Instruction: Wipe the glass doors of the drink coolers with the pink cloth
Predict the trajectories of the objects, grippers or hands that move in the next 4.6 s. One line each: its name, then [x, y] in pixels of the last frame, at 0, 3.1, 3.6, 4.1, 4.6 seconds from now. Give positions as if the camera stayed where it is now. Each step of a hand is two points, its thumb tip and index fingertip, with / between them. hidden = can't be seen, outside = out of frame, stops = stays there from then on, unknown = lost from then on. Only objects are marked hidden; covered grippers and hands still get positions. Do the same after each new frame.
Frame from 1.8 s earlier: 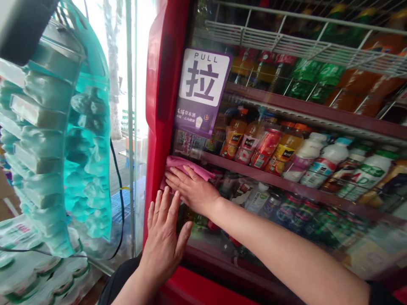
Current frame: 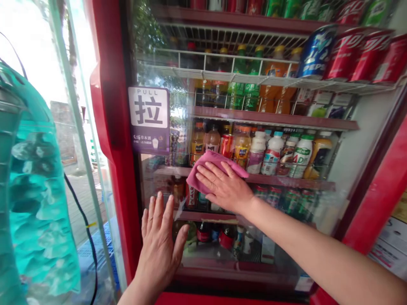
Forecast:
pink cloth: [215, 170] [284, 130] [283, 140] [291, 134] [343, 131]
right hand: [205, 194]/[196, 173] [263, 147]/[273, 121] [256, 149]/[274, 128] [270, 150]/[278, 126] [307, 142]/[332, 117]

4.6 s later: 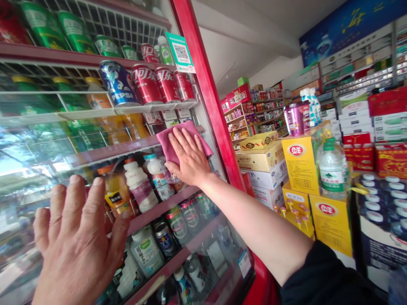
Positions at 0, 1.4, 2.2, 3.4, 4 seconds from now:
pink cloth: [182, 142] [123, 243] [207, 194] [199, 226] [213, 226]
left hand: [129, 213]/[99, 178] [94, 289]/[47, 253] outside outside/[113, 297] outside
right hand: [165, 162]/[168, 135] [115, 287]/[97, 265] [189, 205]/[204, 182] [187, 252]/[186, 227] [204, 234]/[219, 212]

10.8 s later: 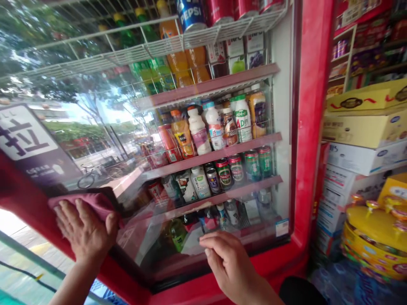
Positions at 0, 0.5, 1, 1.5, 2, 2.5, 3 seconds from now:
pink cloth: [86, 210] [183, 175] [142, 189] [214, 161] [171, 165] [239, 147] [267, 104]
left hand: [121, 213]/[81, 200] [200, 186]/[195, 168] [164, 195]/[148, 178] [231, 178]/[231, 155] [194, 180]/[188, 158] [256, 168]/[266, 144] [285, 133]/[294, 106]
right hand: [211, 248]/[199, 248] [206, 247]/[194, 245] [212, 243]/[203, 241] [227, 242]/[217, 239] [233, 234]/[224, 225] [254, 227]/[245, 223] [251, 234]/[242, 228]

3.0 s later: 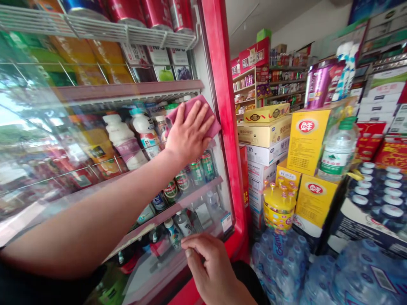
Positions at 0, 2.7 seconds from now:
pink cloth: [195, 117] [160, 113]
left hand: [212, 143]/[215, 120] [185, 137]/[178, 104]
right hand: [190, 251]/[180, 250] [181, 238]/[176, 238]

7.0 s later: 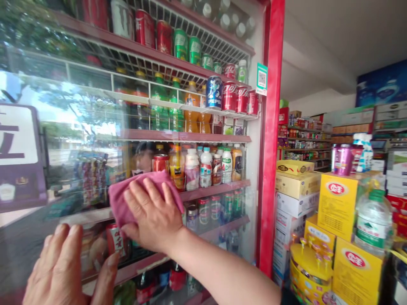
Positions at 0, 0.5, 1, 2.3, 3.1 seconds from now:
pink cloth: [145, 197] [201, 191] [252, 184] [10, 244] [173, 218]
right hand: [124, 226]/[125, 192] [188, 216]/[189, 189] [239, 191]/[252, 173] outside [147, 246]/[153, 215]

